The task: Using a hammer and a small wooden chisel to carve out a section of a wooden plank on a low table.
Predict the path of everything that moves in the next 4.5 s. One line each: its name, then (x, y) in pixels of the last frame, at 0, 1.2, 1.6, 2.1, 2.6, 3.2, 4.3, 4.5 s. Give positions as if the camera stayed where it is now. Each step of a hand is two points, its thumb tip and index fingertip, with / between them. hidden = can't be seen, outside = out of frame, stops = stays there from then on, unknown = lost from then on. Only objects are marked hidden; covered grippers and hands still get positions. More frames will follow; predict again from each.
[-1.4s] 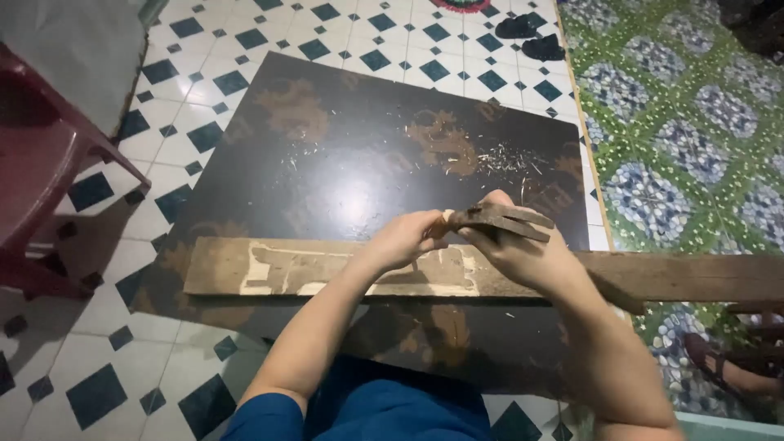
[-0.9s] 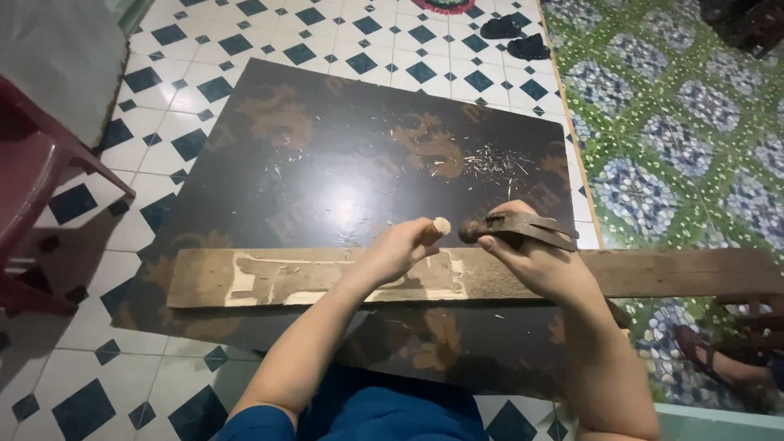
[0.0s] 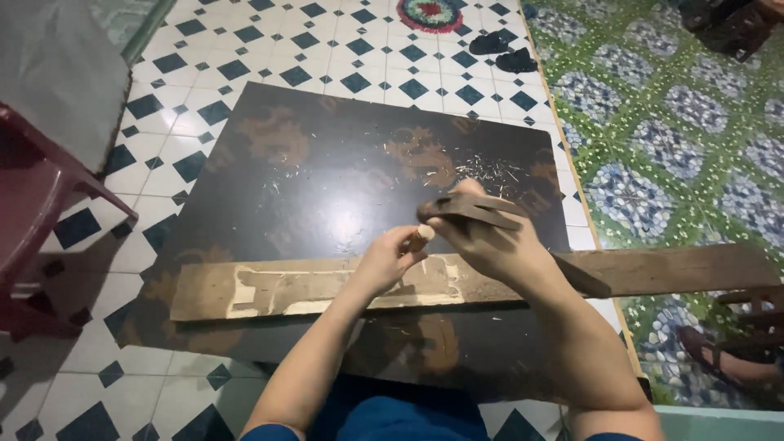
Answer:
claw hammer: (472, 211) (459, 221) (453, 219) (473, 233) (459, 234) (450, 226) (431, 252) (419, 252)
wooden-handled chisel: (419, 239) (405, 240) (404, 242) (374, 221) (366, 234) (387, 247) (362, 261) (367, 264)
left hand: (427, 256)/(425, 232) (418, 256)/(422, 231) (412, 261)/(416, 236) (394, 235)/(383, 216) (381, 239)/(383, 228) (401, 256)/(384, 258) (381, 269)/(379, 260) (387, 272)/(385, 264)
right hand: (421, 227)/(446, 224) (427, 235)/(437, 228) (422, 232)/(434, 220) (439, 253)/(443, 222) (430, 251)/(431, 225) (417, 237)/(418, 208) (399, 268)/(403, 243) (385, 267)/(386, 231)

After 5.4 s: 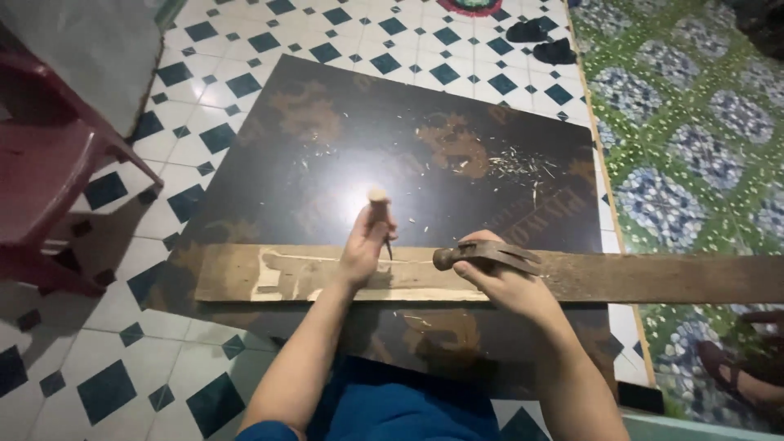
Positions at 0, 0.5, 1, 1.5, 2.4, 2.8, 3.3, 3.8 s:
claw hammer: (486, 254) (508, 257) (514, 249) (526, 194) (562, 240) (573, 247) (572, 226) (552, 229)
wooden-handled chisel: (381, 217) (423, 222) (438, 222) (443, 222) (464, 259) (462, 252) (457, 246) (452, 249)
left hand: (385, 224)/(390, 206) (434, 241)/(423, 222) (447, 239)/(441, 219) (443, 240)/(445, 219) (492, 271)/(487, 248) (493, 260)/(479, 252) (488, 249)/(478, 236) (480, 250)/(472, 239)
right hand: (455, 264)/(462, 247) (470, 265)/(478, 241) (475, 257)/(481, 235) (483, 205)/(500, 193) (539, 246)/(534, 239) (557, 254)/(555, 244) (572, 211)/(558, 236) (533, 219)/(540, 252)

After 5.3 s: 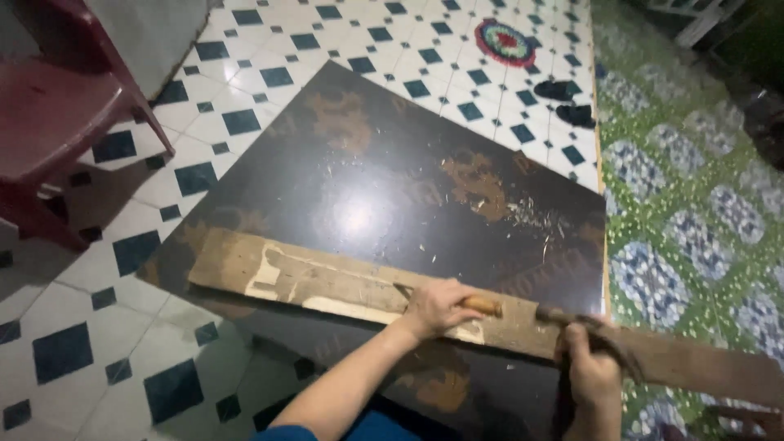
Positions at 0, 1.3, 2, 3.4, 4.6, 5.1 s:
claw hammer: (583, 328) (544, 315) (568, 346) (546, 345) (526, 299) (520, 292)
wooden-handled chisel: (456, 300) (444, 297) (445, 311) (446, 315) (433, 289) (431, 285)
left hand: (483, 318)/(482, 297) (467, 319)/(460, 297) (473, 334)/(462, 315) (474, 340)/(458, 323) (467, 296)/(438, 300) (456, 283)/(436, 291)
right hand: (574, 325)/(561, 358) (528, 315)/(530, 304) (558, 346)/(558, 337) (534, 347)/(534, 338) (507, 300)/(510, 301) (505, 292)/(502, 318)

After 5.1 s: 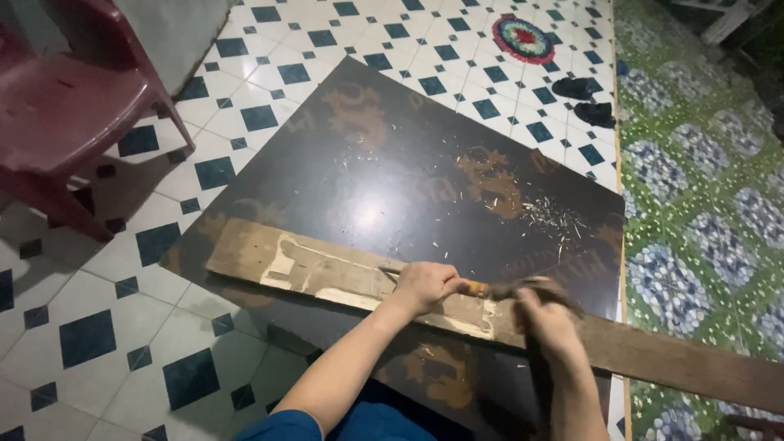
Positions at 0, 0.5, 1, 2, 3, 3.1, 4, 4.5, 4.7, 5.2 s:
claw hammer: (533, 290) (515, 283) (544, 276) (557, 332) (545, 291) (523, 291) (547, 321) (558, 314) (566, 308) (527, 297)
wooden-handled chisel: (443, 283) (439, 273) (433, 271) (441, 285) (434, 282) (433, 280) (436, 294) stops
left hand: (468, 280)/(448, 288) (458, 267)/(438, 277) (453, 259)/(439, 272) (476, 303)/(446, 291) (462, 301)/(436, 290) (460, 298)/(435, 289) (465, 319)/(449, 296) (465, 318)/(445, 297) (462, 312)/(445, 293) (459, 311)/(441, 292)
right hand: (518, 290)/(515, 316) (498, 287)/(500, 306) (530, 267)/(528, 297) (548, 334)/(542, 325) (540, 281)/(525, 293) (514, 289)/(512, 295) (540, 321)/(539, 357) (548, 315)/(545, 309) (558, 307)/(551, 304) (511, 294)/(506, 321)

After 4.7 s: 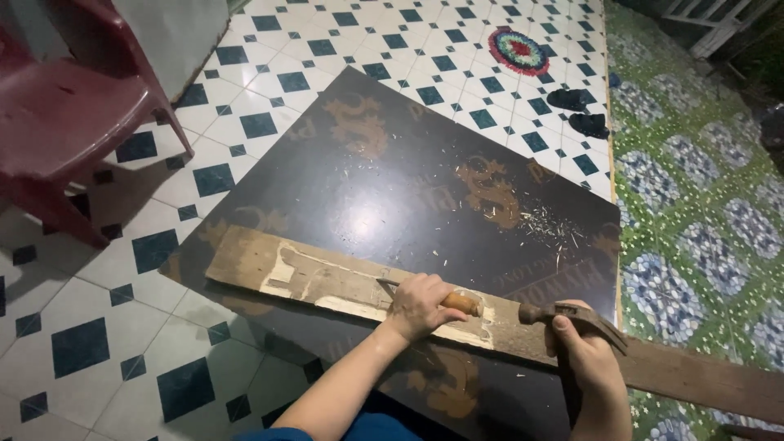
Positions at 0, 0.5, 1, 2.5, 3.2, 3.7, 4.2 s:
claw hammer: (566, 316) (527, 305) (540, 303) (559, 330) (511, 326) (535, 341) (522, 338)
wooden-handled chisel: (436, 296) (437, 295) (430, 294) (433, 305) (427, 305) (406, 317) (421, 315)
left hand: (464, 320)/(446, 301) (461, 319)/(442, 299) (455, 319)/(436, 300) (461, 332)/(444, 313) (449, 337)/(434, 312) (428, 350)/(420, 319) (441, 347)/(438, 316)
right hand: (558, 315)/(551, 313) (512, 302)/(507, 329) (529, 301)/(530, 304) (545, 331)/(542, 327) (495, 328)/(494, 327) (522, 344)/(521, 334) (511, 342)/(509, 350)

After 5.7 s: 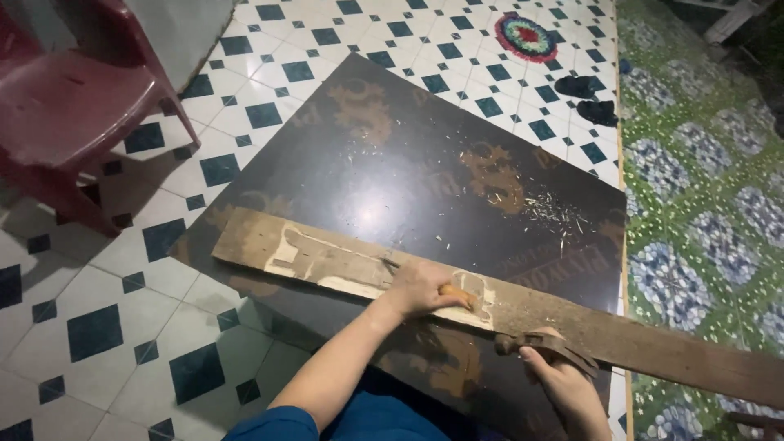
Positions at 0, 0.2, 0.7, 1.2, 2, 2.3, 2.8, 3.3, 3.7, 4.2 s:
claw hammer: (543, 344) (538, 330) (537, 301) (492, 294) (539, 305) (532, 295) (567, 301) (481, 285) (538, 313) (519, 301)
wooden-handled chisel: (436, 285) (433, 282) (434, 276) (417, 269) (433, 274) (428, 270) (425, 267) (411, 265) (431, 273) (423, 268)
left hand: (465, 310)/(440, 296) (463, 298)/(431, 289) (456, 267)/(437, 285) (440, 255)/(424, 276) (453, 254)/(435, 286) (448, 251)/(430, 282) (442, 246)/(428, 279) (424, 247)/(412, 275) (453, 254)/(435, 285) (444, 247)/(430, 278)
right hand: (524, 344)/(533, 388) (527, 336)/(527, 325) (526, 298)/(522, 329) (474, 292)/(489, 326) (530, 301)/(524, 325) (524, 291)/(516, 305) (568, 294)/(556, 304) (473, 283)/(467, 306) (535, 312)/(522, 324) (515, 300)/(506, 315)

